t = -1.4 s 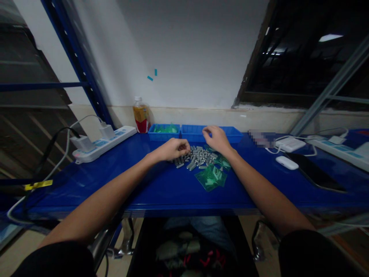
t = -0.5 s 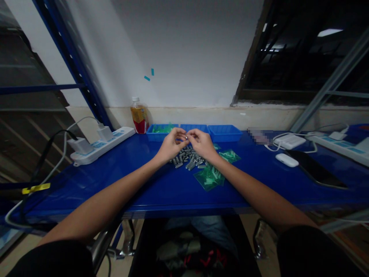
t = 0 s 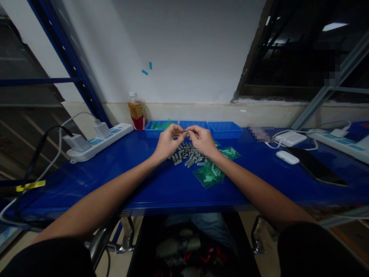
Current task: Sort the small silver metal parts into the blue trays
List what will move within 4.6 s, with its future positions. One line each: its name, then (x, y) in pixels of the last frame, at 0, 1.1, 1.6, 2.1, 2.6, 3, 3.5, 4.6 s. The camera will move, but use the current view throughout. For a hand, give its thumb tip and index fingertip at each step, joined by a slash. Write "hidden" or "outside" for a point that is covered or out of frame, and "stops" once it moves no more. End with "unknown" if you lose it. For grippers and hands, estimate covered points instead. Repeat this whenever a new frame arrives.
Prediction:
small green plastic bag: (217, 144) (211, 144) (199, 130) (166, 120) hidden hidden hidden hidden
green plastic bag of parts: (204, 176) (198, 165) (191, 171) (191, 171) (191, 171) (192, 173) (172, 142) hidden
green plastic bag of parts: (215, 173) (215, 173) (215, 173) (215, 173) (215, 173) (207, 170) (197, 155) (193, 147)
left hand: (186, 136)/(182, 133) (202, 168)/(200, 168) (195, 138)/(196, 144) (169, 120)/(166, 123) unknown
right hand: (188, 132)/(184, 133) (211, 145)/(216, 143) (202, 134)/(198, 129) (194, 137)/(189, 137) (197, 141)/(196, 136) (201, 169)/(195, 156) (194, 152)/(196, 150) (197, 144)/(199, 147)

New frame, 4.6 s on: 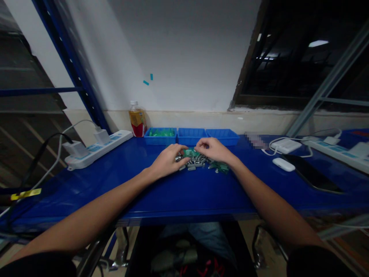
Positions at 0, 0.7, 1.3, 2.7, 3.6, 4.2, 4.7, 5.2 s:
short silver metal part: hidden hidden hidden hidden (187, 139) (187, 137) (188, 137) (216, 128)
left hand: (189, 159)/(188, 151) (185, 150)/(185, 149) (203, 170)/(204, 164) (192, 152)/(197, 153) (188, 138)/(186, 139) (188, 136)/(187, 138) (189, 134)/(188, 142) (191, 141)/(191, 148)
right hand: (195, 151)/(197, 153) (190, 149)/(187, 152) (210, 133)/(211, 137) (219, 126)/(220, 128) (193, 139)/(190, 139) (189, 138)/(188, 141) (189, 140)/(187, 140) (216, 127)/(217, 129)

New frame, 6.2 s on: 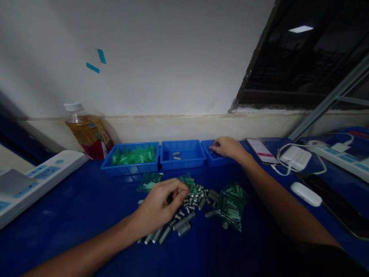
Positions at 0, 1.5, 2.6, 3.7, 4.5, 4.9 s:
short silver metal part: hidden hidden hidden (179, 228) (224, 142) (218, 150)
left hand: (186, 192)/(186, 200) (171, 213)/(174, 202) (183, 218)/(179, 223) (179, 218)/(172, 235) (178, 266)/(173, 248) (171, 250)/(173, 248)
right hand: (210, 147)/(214, 149) (189, 220)/(189, 225) (186, 228)/(184, 231) (186, 234)/(192, 248) (226, 143)/(223, 142) (216, 150)/(220, 148)

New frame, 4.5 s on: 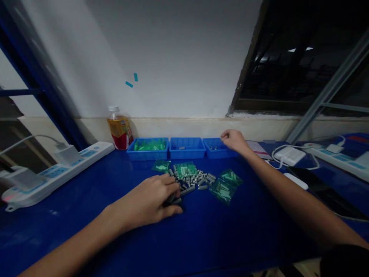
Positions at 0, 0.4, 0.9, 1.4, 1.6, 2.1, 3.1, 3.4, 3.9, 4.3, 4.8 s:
short silver metal part: (221, 138) (218, 147) hidden hidden hidden hidden hidden hidden hidden hidden hidden
long silver metal cylinder: hidden (179, 202) (186, 185) (192, 192) (194, 160) (181, 147) (175, 148) hidden hidden hidden hidden
long silver metal cylinder: hidden hidden hidden hidden hidden hidden hidden hidden (173, 169) (177, 173) (177, 147)
left hand: (181, 208)/(177, 200) (176, 202)/(177, 203) (185, 185)/(189, 184) (191, 190)/(191, 195) (185, 189)/(189, 179) (178, 196)/(180, 195) (178, 193)/(179, 193) (177, 192)/(180, 193) (168, 171)/(171, 175) (173, 168)/(174, 178) (160, 169)/(158, 165)
right hand: (223, 139)/(221, 138) (216, 147)/(219, 145) (202, 180)/(199, 174) (197, 195)/(193, 195) (194, 159)/(191, 160) (181, 149)/(182, 148) (177, 151)/(175, 150) (176, 152)/(175, 153) (179, 162)/(175, 162) (181, 172)/(178, 171) (177, 148)/(179, 148)

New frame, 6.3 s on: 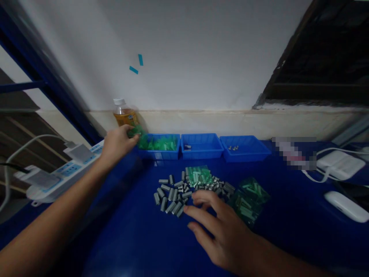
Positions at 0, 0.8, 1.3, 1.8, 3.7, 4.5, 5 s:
green plastic bag of parts: (138, 136) (157, 143) hidden hidden hidden hidden hidden
left hand: (139, 132)/(132, 128) (154, 142)/(149, 140) (152, 143)/(148, 140) (160, 186)/(166, 182) (182, 189)/(184, 185) (179, 184)/(176, 192) (186, 197)/(187, 190)
right hand: (195, 224)/(184, 210) (194, 224)/(186, 211) (193, 224)/(188, 217) (188, 236)/(183, 226) unknown

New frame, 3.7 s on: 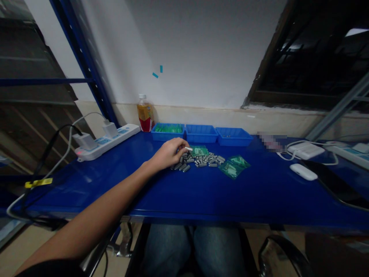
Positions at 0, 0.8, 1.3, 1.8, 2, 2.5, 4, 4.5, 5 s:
long silver metal cylinder: (189, 148) (187, 149) (193, 147) (195, 149) (207, 126) (192, 134) hidden hidden hidden
left hand: (188, 150)/(189, 150) (186, 144)/(184, 153) (191, 151)/(191, 149) (190, 148)/(190, 152) (181, 151)/(185, 150) (179, 151)/(182, 153) unknown

